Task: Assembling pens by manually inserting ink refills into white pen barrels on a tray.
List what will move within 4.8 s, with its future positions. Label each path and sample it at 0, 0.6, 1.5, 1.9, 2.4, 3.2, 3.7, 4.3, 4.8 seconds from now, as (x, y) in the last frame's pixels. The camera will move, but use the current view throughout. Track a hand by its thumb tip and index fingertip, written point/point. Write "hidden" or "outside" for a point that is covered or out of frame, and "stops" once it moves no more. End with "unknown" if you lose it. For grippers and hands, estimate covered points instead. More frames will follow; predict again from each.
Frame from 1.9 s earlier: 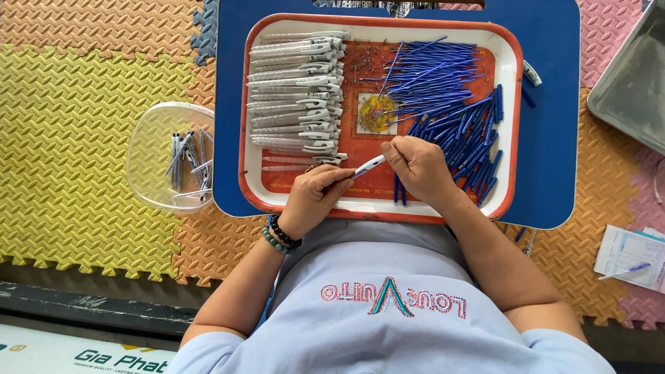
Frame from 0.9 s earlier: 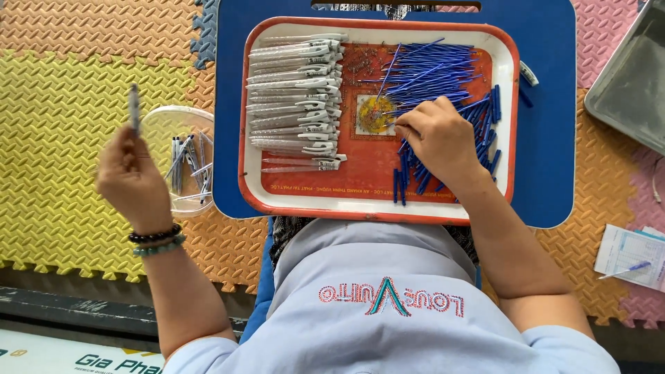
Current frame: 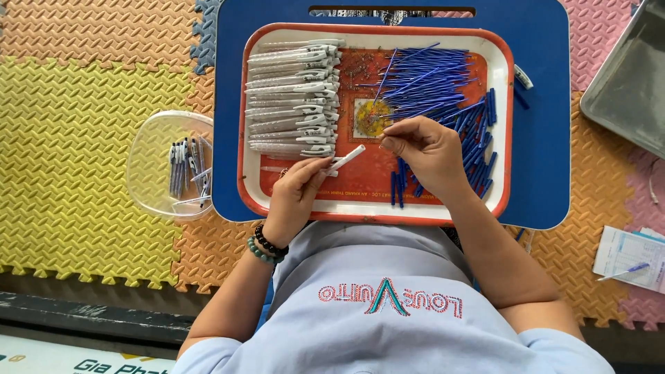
white pen barrel: (338, 164) (347, 172) (345, 165) (347, 167) (348, 170) (347, 167) (348, 171) (353, 176) (355, 177)
thin blue ink refill: hidden hidden (424, 122) (398, 141) (383, 150) hidden hidden hidden hidden
left hand: (322, 173)/(332, 161) (332, 180)/(344, 166) (340, 176)/(345, 160) (342, 178)/(347, 163) (341, 180)/(348, 165) (341, 179)/(346, 166) (341, 181)/(349, 169) (344, 183)/(353, 172) (346, 184)/(353, 175)
right hand: (385, 140)/(386, 132) (374, 156)/(372, 149) (447, 117)/(448, 115) (428, 128)/(426, 126) (402, 141)/(389, 135) (396, 151)/(392, 149) (400, 155)/(405, 150) (403, 154)/(399, 150) (386, 164)/(385, 162)

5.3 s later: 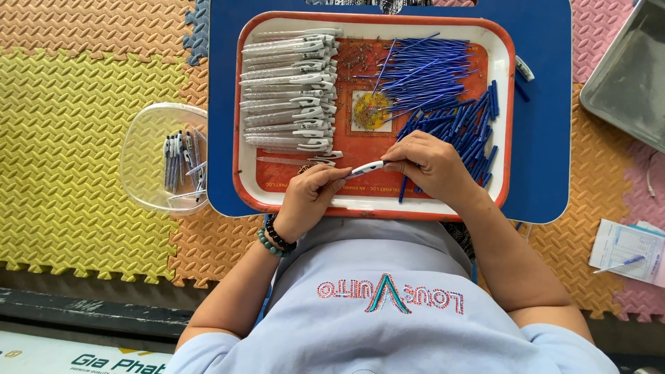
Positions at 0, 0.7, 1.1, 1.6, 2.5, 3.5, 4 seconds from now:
white pen barrel: (353, 172) (353, 173) (353, 173) (203, 124) hidden hidden hidden
white pen barrel: (296, 161) (296, 161) (296, 161) (296, 161) (315, 164) (337, 164) (332, 157)
left hand: (344, 179)/(351, 170) (345, 180)/(351, 171) (344, 180)/(350, 170) (200, 144)/(198, 132) (312, 168)/(315, 161) (336, 172)/(339, 158) (332, 169)/(332, 154)
right hand: (384, 165)/(383, 159) (382, 152)/(391, 175) (382, 145)/(390, 180) (395, 127)/(397, 124) (379, 133)/(381, 127) (397, 120)/(395, 117) (390, 69)/(395, 65)

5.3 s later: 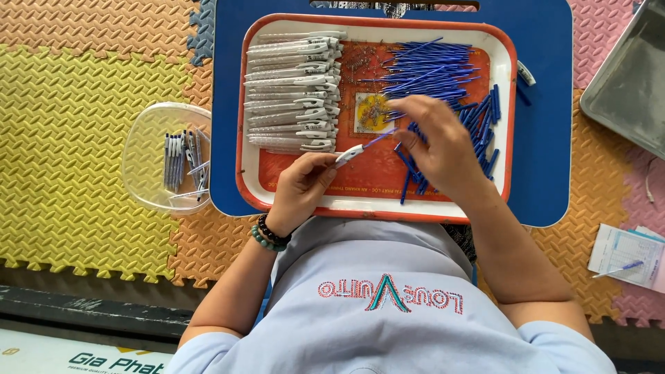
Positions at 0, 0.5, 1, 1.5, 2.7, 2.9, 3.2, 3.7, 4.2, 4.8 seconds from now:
white pen barrel: (337, 162) (333, 164) (341, 166) (343, 169) (348, 171) (348, 171) (348, 173) (347, 174) (250, 128) hidden
blue pen plunger tube: hidden (393, 147) (381, 145) (383, 153) (377, 162) hidden hidden hidden hidden hidden
left hand: (334, 170)/(338, 158) (332, 170)/(335, 157) (339, 173)/(344, 163) (339, 174)/(345, 164) (343, 177)/(347, 170) (344, 177)/(347, 171) (344, 178)/(347, 171) (343, 179)/(345, 172) (250, 145)/(248, 134) (269, 145)/(270, 139)
right hand: (394, 131)/(387, 115) (383, 155)/(386, 144) (392, 141)/(390, 132) (393, 151)/(389, 143) (378, 156)/(379, 162) (378, 159)/(381, 166) (375, 155)/(384, 171) (373, 151)/(384, 179) (372, 141)/(375, 139) (362, 168)/(364, 163)

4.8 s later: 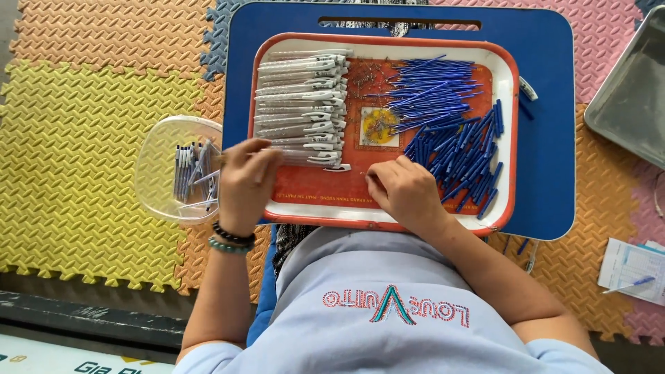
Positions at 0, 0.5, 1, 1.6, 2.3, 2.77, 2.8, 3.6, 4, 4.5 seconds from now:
white pen barrel: (301, 160) (308, 162) (364, 177) stops
left hand: (278, 157)/(279, 152) (304, 163)/(308, 156) (356, 185)/(364, 173) (356, 184)/(364, 173) (355, 183)/(362, 173) stops
right hand: (368, 180)/(370, 175) (366, 183)/(366, 178) (396, 159)/(395, 155) (396, 161)/(395, 157) (394, 165)/(391, 157) (419, 114)/(418, 117) (420, 114)/(416, 118) (432, 105)/(436, 103) (432, 98)/(437, 97) (437, 98)/(438, 98)

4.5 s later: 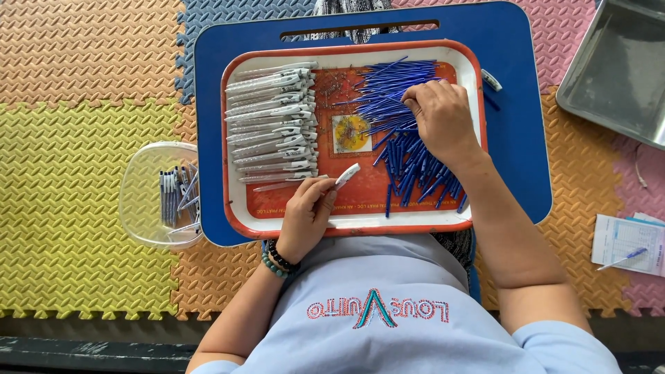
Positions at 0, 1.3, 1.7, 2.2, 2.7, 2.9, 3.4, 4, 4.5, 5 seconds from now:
white pen barrel: (337, 184) (339, 184) (334, 184) (322, 177) (321, 179) (323, 182) (331, 182) (335, 184) stops
thin blue ink refill: (400, 102) (370, 165) (349, 170) (323, 164) (322, 166) hidden hidden hidden hidden hidden
blue pen plunger tube: hidden hidden hidden hidden (351, 137) (354, 142) (360, 154) (365, 159) (364, 163) (363, 168)
left hand: (331, 190)/(335, 181) (333, 190)/(338, 179) (326, 191)/(333, 180) (319, 186)/(325, 176) (316, 185)/(323, 174) (318, 187)/(323, 177) (328, 190)/(331, 179) (331, 190)/(335, 181) stops
right hand: (403, 98)/(405, 97) (379, 154)/(378, 147) (353, 155)/(336, 131) (370, 157)/(376, 159) (355, 140)/(337, 121) (348, 152)/(328, 142) (363, 156)/(356, 145) (373, 153)/(362, 144) (367, 157)/(366, 154) (362, 166)/(360, 163)

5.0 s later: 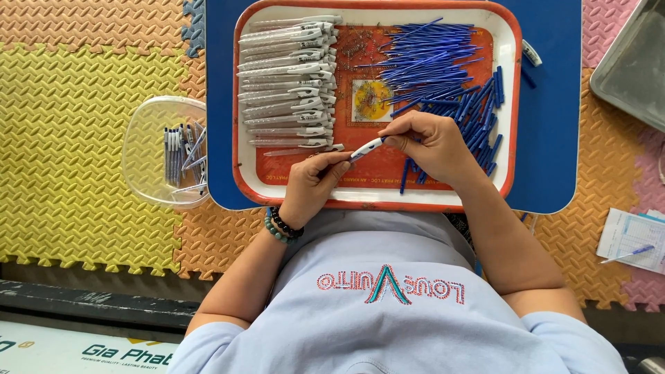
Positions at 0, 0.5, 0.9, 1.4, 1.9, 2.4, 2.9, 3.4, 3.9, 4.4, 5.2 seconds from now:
white pen barrel: (353, 156) (351, 155) (142, 117) hidden hidden hidden hidden hidden hidden hidden hidden
white pen barrel: (304, 151) (304, 151) (304, 151) (304, 152) (338, 153) (343, 157) (336, 148) (350, 142) (353, 142) (360, 153) (354, 144)
thin blue ink refill: hidden hidden hidden hidden hidden hidden hidden (421, 86) (402, 109) (391, 130) hidden
blue pen plunger tube: (383, 138) (382, 136) (144, 82) hidden hidden hidden hidden hidden hidden hidden hidden
left hand: (346, 164)/(351, 154) (344, 163)/(347, 153) (144, 129)/(139, 121) (298, 157)/(298, 153) (324, 160)/(331, 151) (328, 165)/(336, 155) (325, 160)/(330, 145) (338, 162)/(346, 144) (340, 161)/(349, 143) (348, 166)/(359, 150) (341, 162)/(349, 147)
right hand: (383, 135)/(381, 132) (383, 133)/(379, 128) (379, 120)/(382, 111) (385, 123)/(384, 115) (386, 135)/(384, 130) (383, 143)/(379, 137) (427, 79)/(430, 79) (430, 82)/(432, 80) (409, 110)/(404, 108) (409, 111)/(406, 114) (408, 124)/(417, 111)

